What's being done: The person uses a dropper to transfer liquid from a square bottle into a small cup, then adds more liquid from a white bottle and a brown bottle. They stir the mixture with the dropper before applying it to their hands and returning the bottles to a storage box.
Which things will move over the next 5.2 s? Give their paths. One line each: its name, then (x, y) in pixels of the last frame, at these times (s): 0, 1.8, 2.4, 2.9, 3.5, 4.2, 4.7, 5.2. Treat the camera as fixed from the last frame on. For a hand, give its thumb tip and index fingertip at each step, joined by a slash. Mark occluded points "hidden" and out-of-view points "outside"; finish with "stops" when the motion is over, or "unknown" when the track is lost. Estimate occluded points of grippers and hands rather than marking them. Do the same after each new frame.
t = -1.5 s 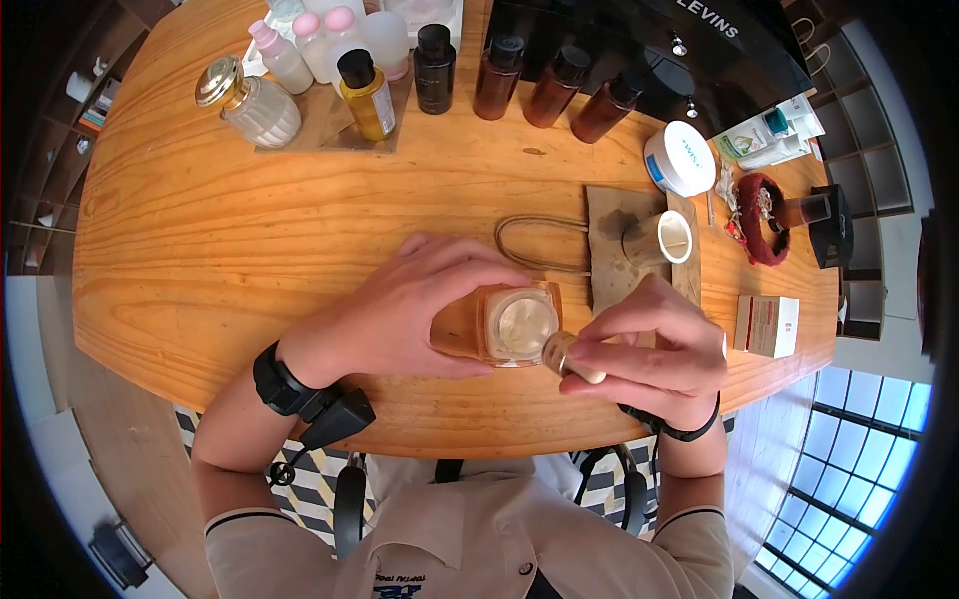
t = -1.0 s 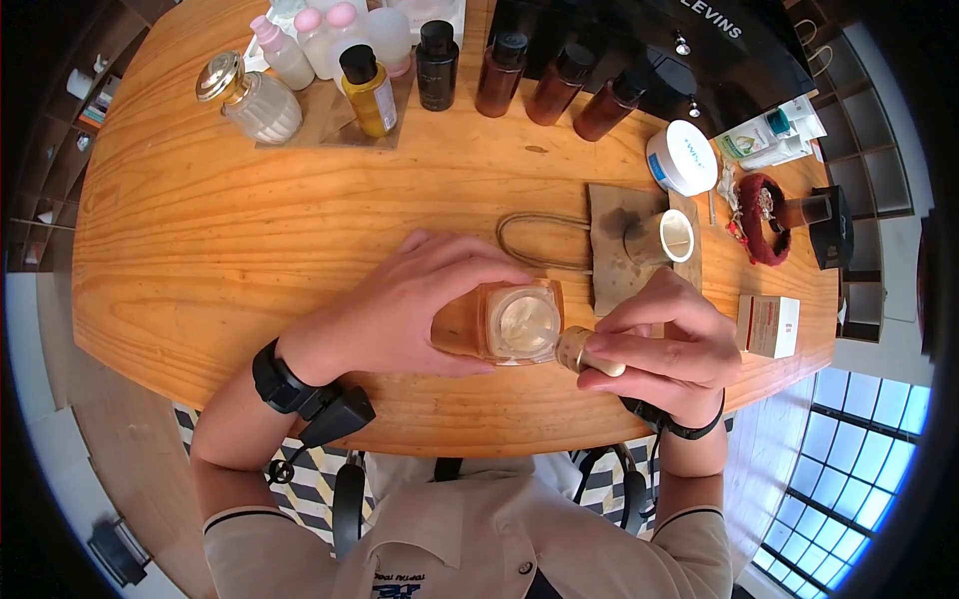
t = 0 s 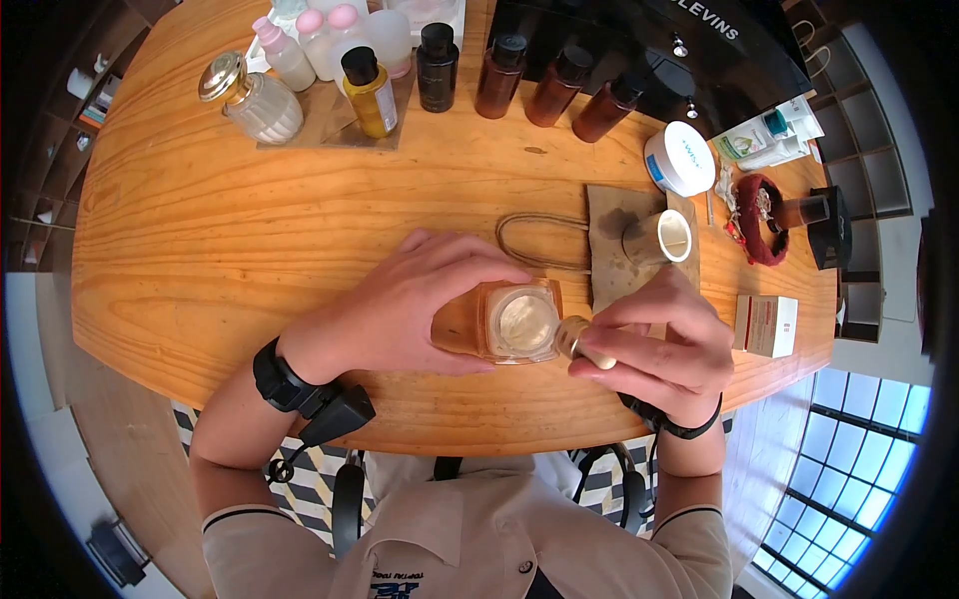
dropper with gold collar and white bulb: (572, 338) (561, 356) (568, 344) (557, 345) (555, 328) (538, 358) (567, 348) (554, 339)
right hand: (571, 377)/(586, 346) (559, 394)/(571, 358) (566, 388)/(578, 348) (558, 385)/(569, 348) (557, 367)/(567, 332) (543, 396)/(551, 362) (560, 393)/(575, 358) (552, 378)/(561, 349)

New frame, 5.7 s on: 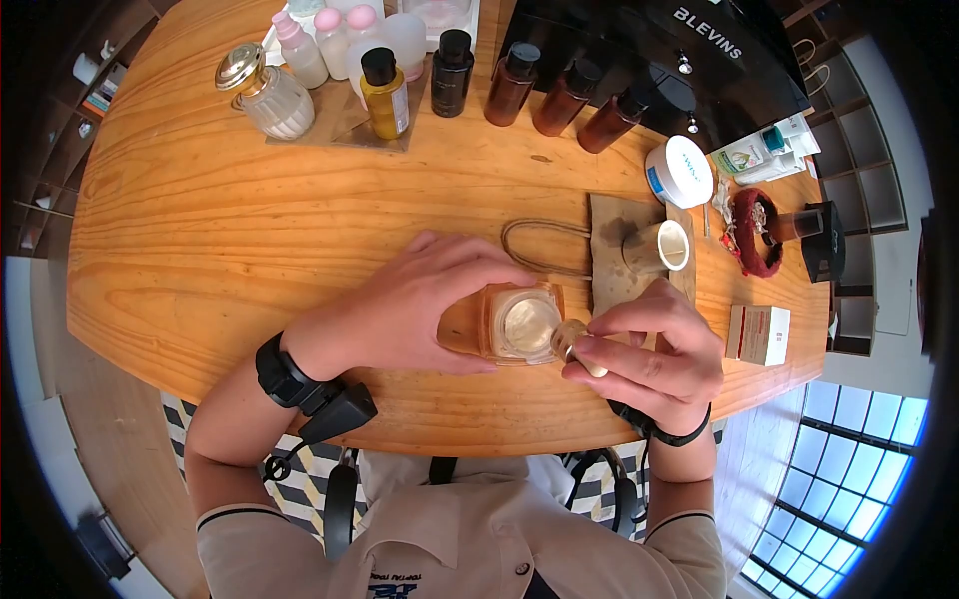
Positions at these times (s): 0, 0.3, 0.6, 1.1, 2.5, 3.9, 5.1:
dropper with gold collar and white bulb: (569, 341) (568, 350) (564, 356) (552, 358) (559, 335) stops
right hand: (566, 373)/(577, 348) (563, 375)/(575, 356) (559, 388)/(575, 361) (552, 393)/(565, 357) (557, 369)/(567, 342) (564, 369)/(581, 343) (565, 368)/(581, 337)

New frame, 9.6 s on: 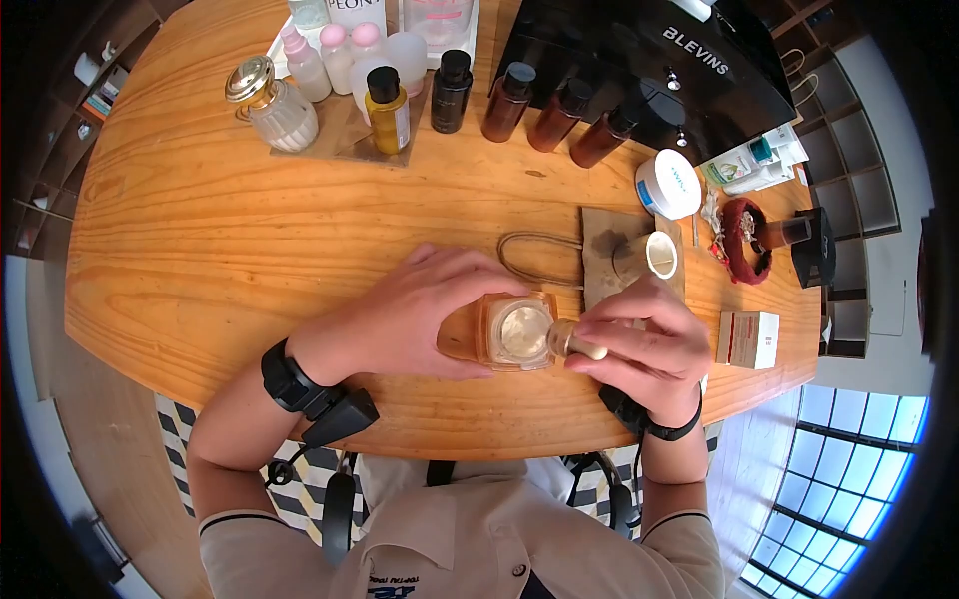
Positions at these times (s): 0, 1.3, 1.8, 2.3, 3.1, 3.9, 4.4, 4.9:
dropper with gold collar and white bulb: (563, 338) (564, 349) (539, 363) (551, 357) (555, 351) (559, 353) stops
right hand: (564, 367)/(576, 333) (558, 381)/(573, 353) (541, 395)/(551, 370) (548, 394)/(558, 367) (551, 388)/(566, 358) (556, 391)/(569, 365) stops

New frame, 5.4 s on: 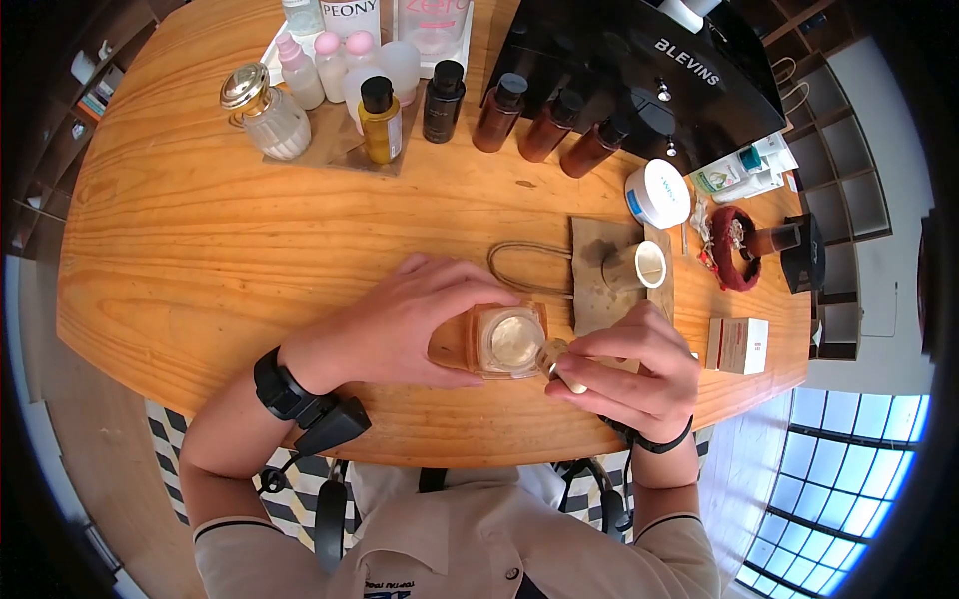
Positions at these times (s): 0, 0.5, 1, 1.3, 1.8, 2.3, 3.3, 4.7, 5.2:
dropper with gold collar and white bulb: (553, 359) (539, 364) (545, 361) (541, 360) (536, 378) (550, 376) (550, 375) (560, 365) (561, 370)

